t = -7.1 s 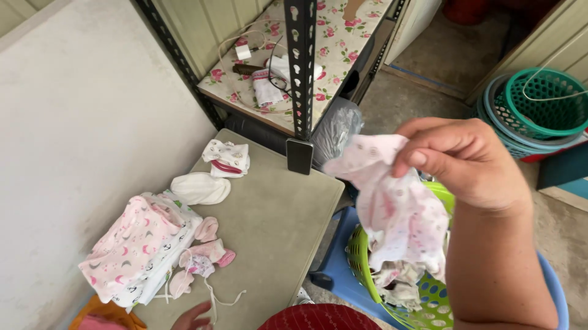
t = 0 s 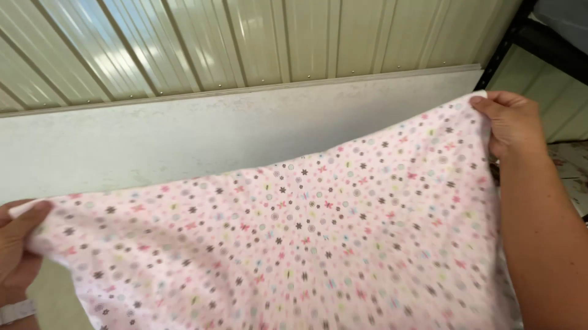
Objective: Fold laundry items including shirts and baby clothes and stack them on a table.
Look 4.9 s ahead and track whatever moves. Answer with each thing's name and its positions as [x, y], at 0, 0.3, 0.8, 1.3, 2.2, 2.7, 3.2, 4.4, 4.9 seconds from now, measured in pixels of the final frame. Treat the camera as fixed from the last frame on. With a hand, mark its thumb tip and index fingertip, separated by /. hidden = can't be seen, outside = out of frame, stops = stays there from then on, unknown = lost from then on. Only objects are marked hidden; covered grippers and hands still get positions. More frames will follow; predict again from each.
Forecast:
pink floral-dotted cloth: [294, 243] [264, 191] [259, 253] [285, 208] outside [209, 309] outside outside outside
left hand: [33, 200]/[31, 198] [93, 187]/[91, 193] [244, 173]/[252, 167] [211, 233]/[207, 221] outside outside outside outside outside
right hand: [477, 95]/[483, 94] [402, 82]/[404, 70] [257, 180]/[263, 155] [319, 133]/[321, 93] [343, 319]/[336, 314] [337, 299]/[329, 293] outside [306, 308]/[311, 292] [243, 326]/[240, 297]

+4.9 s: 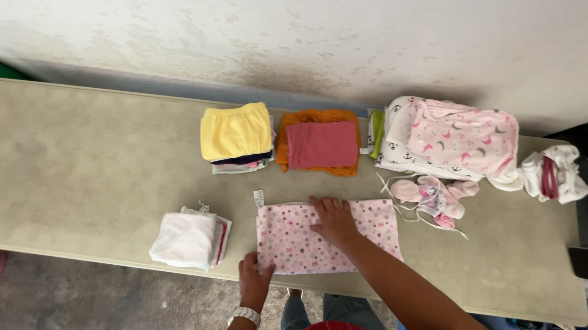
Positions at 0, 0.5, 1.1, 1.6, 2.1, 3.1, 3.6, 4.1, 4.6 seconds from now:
pink floral-dotted cloth: [323, 238] [326, 242] [330, 242] [331, 245] [328, 211] [323, 220] [451, 145] [473, 114] [453, 126]
left hand: [273, 264]/[257, 256] [279, 273]/[269, 271] [291, 260]/[274, 260] [310, 274]/[309, 276] [303, 221]/[303, 208] [303, 233]/[284, 218] [421, 172]/[429, 144] [454, 128]/[461, 102] [440, 138]/[451, 107]
right hand: [312, 227]/[312, 198] [323, 230]/[326, 213] [343, 222]/[349, 206] [333, 234]/[339, 211] [358, 213]/[363, 183] [348, 239]/[362, 224] [476, 193]/[487, 173] [495, 136]/[512, 114] [450, 126]/[461, 102]

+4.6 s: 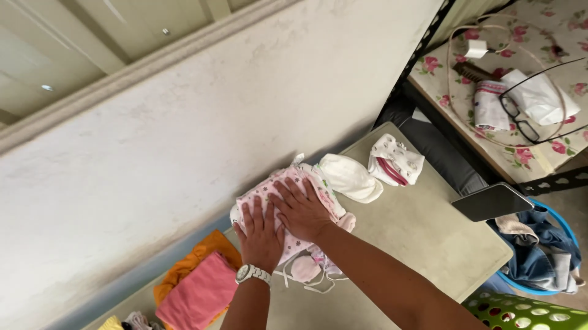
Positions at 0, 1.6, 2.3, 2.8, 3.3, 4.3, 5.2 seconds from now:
white baby shirt with ties: hidden hidden outside outside outside [312, 315] outside
right hand: [279, 215]/[272, 195] outside outside/[545, 329] outside outside [452, 305]/[446, 294] outside

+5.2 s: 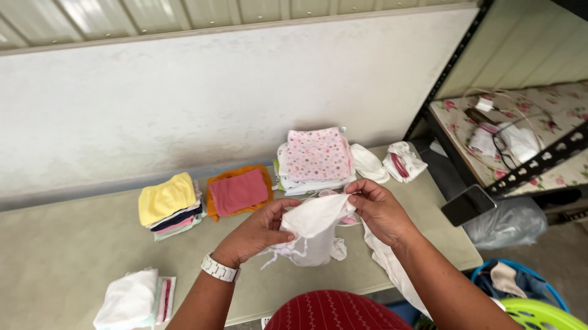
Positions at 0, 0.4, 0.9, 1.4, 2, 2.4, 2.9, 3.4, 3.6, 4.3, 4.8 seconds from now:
white baby shirt with ties: [311, 229] [247, 239] [269, 252] [290, 249] [301, 241] [296, 242] [270, 244] [288, 260] [292, 257] [304, 242] [295, 240]
left hand: [296, 237]/[301, 204] [245, 216]/[252, 225] [257, 248]/[246, 243] [281, 254]/[270, 228] [257, 232]/[279, 235] [240, 248]/[264, 237] [281, 261]/[287, 243] [284, 239]/[279, 247] [275, 235]/[275, 241] [237, 237]/[240, 233] [260, 238]/[274, 236]
right hand: [348, 199]/[347, 191] [311, 218]/[309, 217] [286, 222]/[280, 220] [294, 227]/[280, 222] [336, 203]/[327, 199] [326, 214]/[320, 211] [284, 259]/[282, 249] [297, 255]/[288, 245] [311, 258]/[303, 239] [358, 231]/[357, 205] [349, 220]/[349, 208]

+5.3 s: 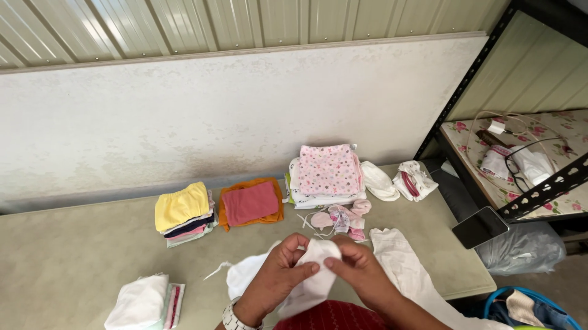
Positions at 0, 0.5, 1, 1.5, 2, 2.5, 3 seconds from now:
white baby shirt with ties: [311, 275] [325, 284] [318, 296] [320, 274] [336, 294] [336, 279] [334, 277]
left hand: [318, 265]/[317, 253] [314, 261]/[312, 245] [322, 286]/[328, 290] [295, 288]/[281, 290] [311, 311]/[296, 305] [317, 297]/[318, 291] [315, 282]/[324, 278]
right hand: [326, 263]/[320, 258] [329, 265]/[321, 257] [324, 273]/[323, 269] [339, 297]/[334, 293] [341, 286]/[341, 282] [343, 280]/[340, 274] [351, 274]/[341, 269]

